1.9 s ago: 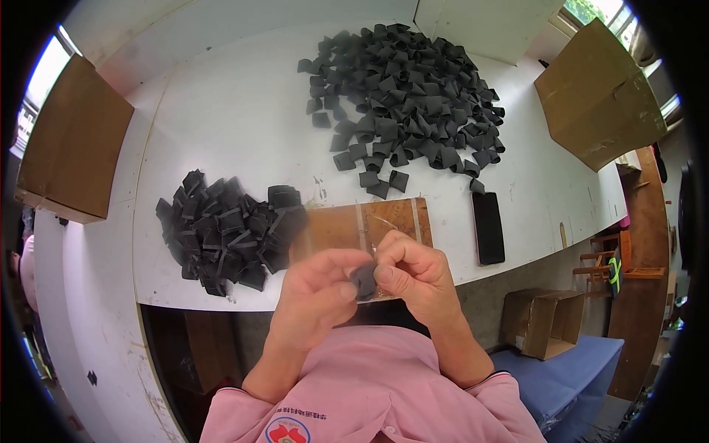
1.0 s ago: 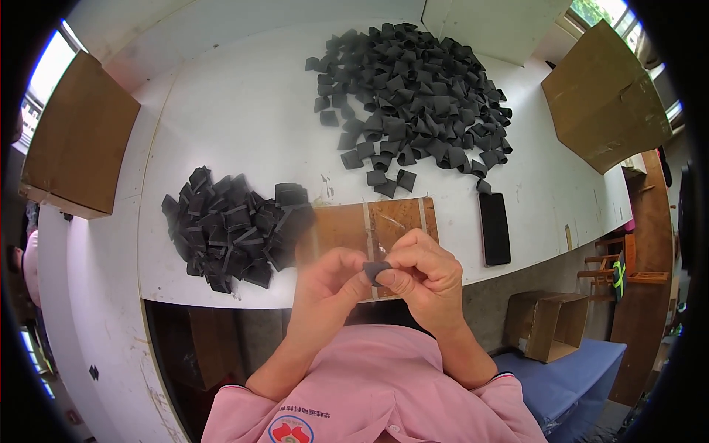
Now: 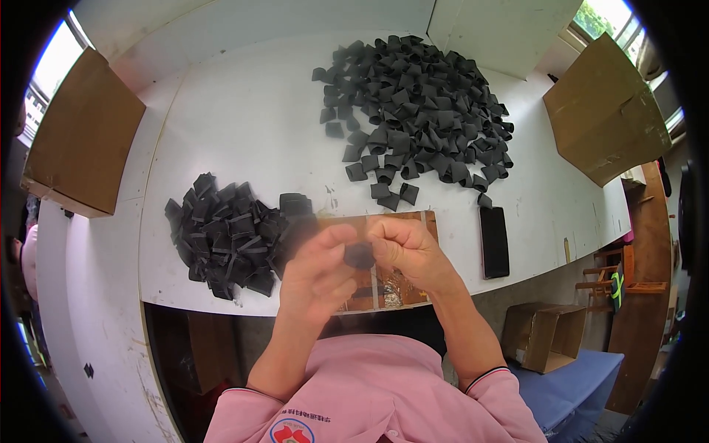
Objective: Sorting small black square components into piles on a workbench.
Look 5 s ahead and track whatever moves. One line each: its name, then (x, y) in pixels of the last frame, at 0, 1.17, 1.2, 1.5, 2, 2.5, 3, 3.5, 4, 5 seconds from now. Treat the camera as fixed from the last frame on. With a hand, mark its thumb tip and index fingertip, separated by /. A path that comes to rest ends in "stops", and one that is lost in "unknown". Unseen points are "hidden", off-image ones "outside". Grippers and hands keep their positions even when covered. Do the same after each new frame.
small black fabric sleeve: (359, 256) (363, 256) (364, 256) (373, 254) (373, 249) (353, 252) (350, 245) (351, 254) (367, 243) hidden
left hand: (334, 251)/(349, 231) (354, 259)/(350, 229) (354, 261)/(349, 230) (360, 243)/(351, 213) (371, 253)/(369, 239) (325, 246)/(336, 238) (314, 241)/(329, 236) (352, 254)/(349, 233) (321, 238)/(327, 243) (319, 246)/(317, 247)
right hand: (372, 246)/(376, 258) (361, 242)/(372, 249) (360, 243)/(371, 250) (365, 232)/(372, 234) (365, 261)/(372, 248) (364, 271)/(374, 251) (364, 256)/(374, 246) (365, 260)/(375, 251) (379, 245)/(387, 240) (351, 288)/(358, 280)

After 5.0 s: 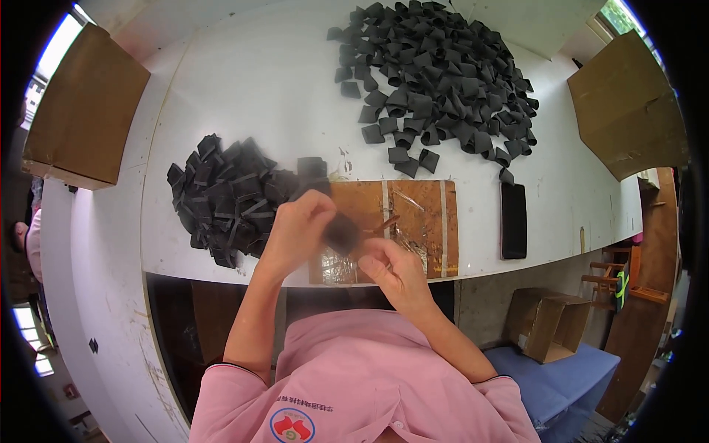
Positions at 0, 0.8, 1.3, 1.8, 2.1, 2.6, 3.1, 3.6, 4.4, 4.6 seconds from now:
small black fabric sleeve: (341, 234) (382, 247) (377, 246) (379, 258) (380, 255) (382, 226) (389, 225) (369, 216) (383, 218) (456, 101)
left hand: (329, 212)/(327, 213) (358, 255)/(357, 249) (371, 258)/(369, 261) (374, 264)/(374, 248) (364, 242)/(366, 230) (360, 213)/(348, 174) (376, 222)/(380, 210) (331, 208)/(344, 201) (372, 221)/(371, 226) (308, 190)/(303, 186)
right hand: (362, 260)/(370, 251) (395, 244)/(388, 249) (381, 262)/(388, 251) (389, 256)/(387, 250) (391, 248)/(391, 261) (399, 204)/(406, 194) (381, 232)/(393, 225) (382, 231)/(396, 215) (394, 227)/(399, 213) (470, 143)/(458, 139)

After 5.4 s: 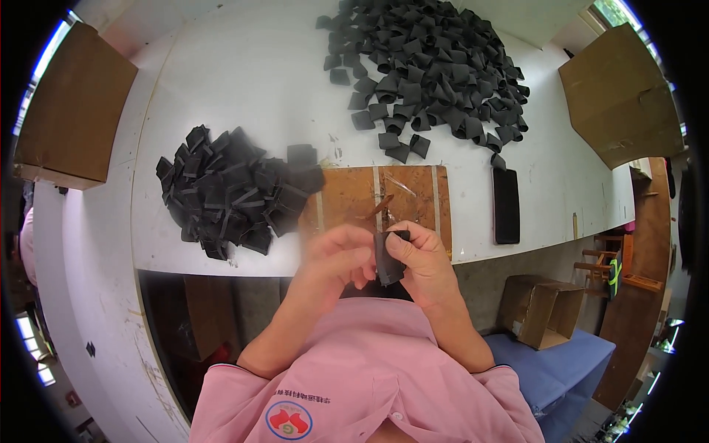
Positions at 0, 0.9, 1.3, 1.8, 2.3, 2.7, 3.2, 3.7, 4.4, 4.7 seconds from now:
small black fabric sleeve: (389, 258) (385, 261) (388, 260) (380, 225) (377, 237) (382, 218) (377, 225) (389, 217) (360, 198) (374, 199)
left hand: (365, 248)/(367, 246) (367, 253)/(368, 251) (366, 253)/(370, 251) (372, 243)/(371, 238) (371, 244)/(367, 222) (349, 219)/(360, 189) (359, 215)/(365, 192) (380, 209)/(378, 193) (360, 206)/(358, 190) (366, 204)/(374, 213)
right hand: (391, 237)/(386, 237) (379, 246)/(379, 247) (385, 243)/(382, 244) (386, 242)/(387, 233) (391, 242)/(385, 233) (396, 196)/(399, 216) (390, 201)/(390, 222) (368, 242)/(400, 201) (377, 210)/(389, 199) (387, 211)/(395, 202)

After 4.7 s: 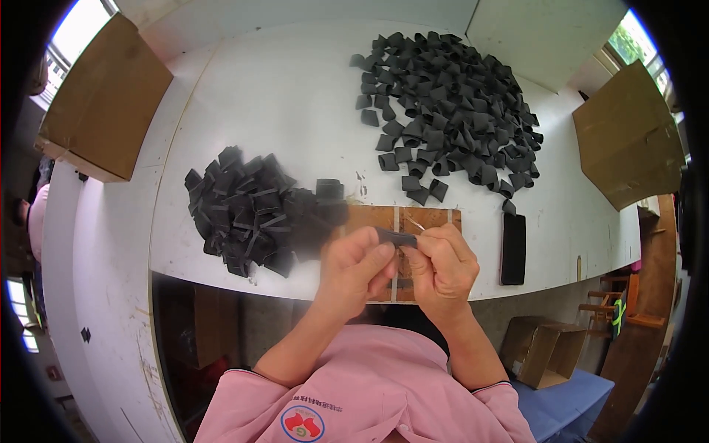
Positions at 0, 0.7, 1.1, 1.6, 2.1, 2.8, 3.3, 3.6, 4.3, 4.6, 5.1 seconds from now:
small black fabric sleeve: (329, 189) (332, 184) (396, 278) (401, 271) (393, 274) (395, 242) (402, 247) (412, 252) (390, 240) (469, 142) hidden
left hand: (388, 242)/(394, 250) (311, 183)/(310, 185) (370, 264)/(374, 256) (390, 281)/(389, 279) (383, 280)/(383, 260) (362, 240)/(385, 209) (386, 244)/(378, 210) (398, 242)/(394, 234) (370, 234)/(370, 233) (338, 199)/(331, 186) (374, 287)/(387, 284)
right hand: (405, 249)/(414, 242) (403, 280)/(402, 273) (405, 265)/(396, 269) (414, 264)/(423, 256) (397, 270)/(395, 270) (411, 221)/(410, 239) (405, 234)/(412, 235) (395, 264)/(420, 236) (395, 249)/(408, 245) (465, 202)/(463, 196) (401, 261)/(380, 273)

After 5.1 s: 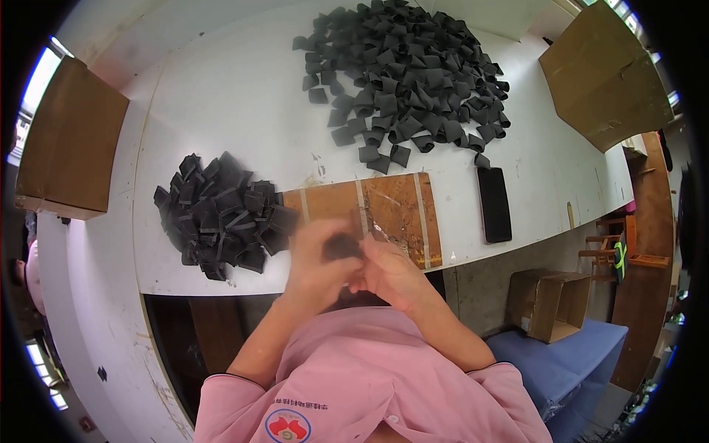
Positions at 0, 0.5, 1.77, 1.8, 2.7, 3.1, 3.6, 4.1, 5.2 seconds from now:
small black fabric sleeve: (342, 248) (364, 247) (346, 257) (347, 256) (347, 220) (353, 231) (340, 223) (356, 216) hidden
left hand: (346, 268)/(356, 263) (340, 250)/(344, 246) (333, 254)/(328, 237) (333, 256)/(328, 239) (331, 219)/(326, 185) (342, 219)/(333, 211) (313, 222)/(312, 213) (352, 219)/(350, 215) (275, 214)/(276, 208)
right hand: (367, 237)/(347, 252) (376, 233)/(366, 238) (362, 255)/(360, 264) (363, 254)/(363, 266) (355, 205)/(360, 215) (340, 248)/(362, 210) (355, 229)/(365, 218) (362, 223)/(367, 209) (355, 278)/(353, 279)

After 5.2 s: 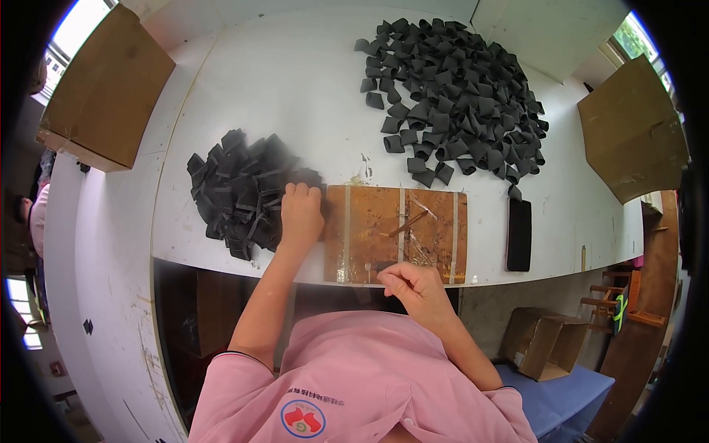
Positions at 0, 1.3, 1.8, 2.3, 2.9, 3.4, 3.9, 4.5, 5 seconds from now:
small black fabric sleeve: hidden (412, 245) (402, 256) (407, 239) (400, 220) (406, 219) (393, 221) hidden hidden
left hand: (312, 204)/(314, 198) (403, 260)/(402, 259) (401, 264)/(402, 247) (380, 234)/(395, 213) (380, 215)/(391, 196) (394, 212)/(393, 199) (377, 217)/(378, 210) (309, 228)/(302, 216) (346, 233)/(346, 232)
right hand: (388, 279)/(384, 280) (407, 265)/(420, 252) (411, 258)/(408, 250) (427, 220)/(423, 235) (409, 209)/(407, 221) (405, 237)/(424, 211) (408, 227)/(420, 225) (465, 207)/(461, 195) (382, 268)/(385, 253)

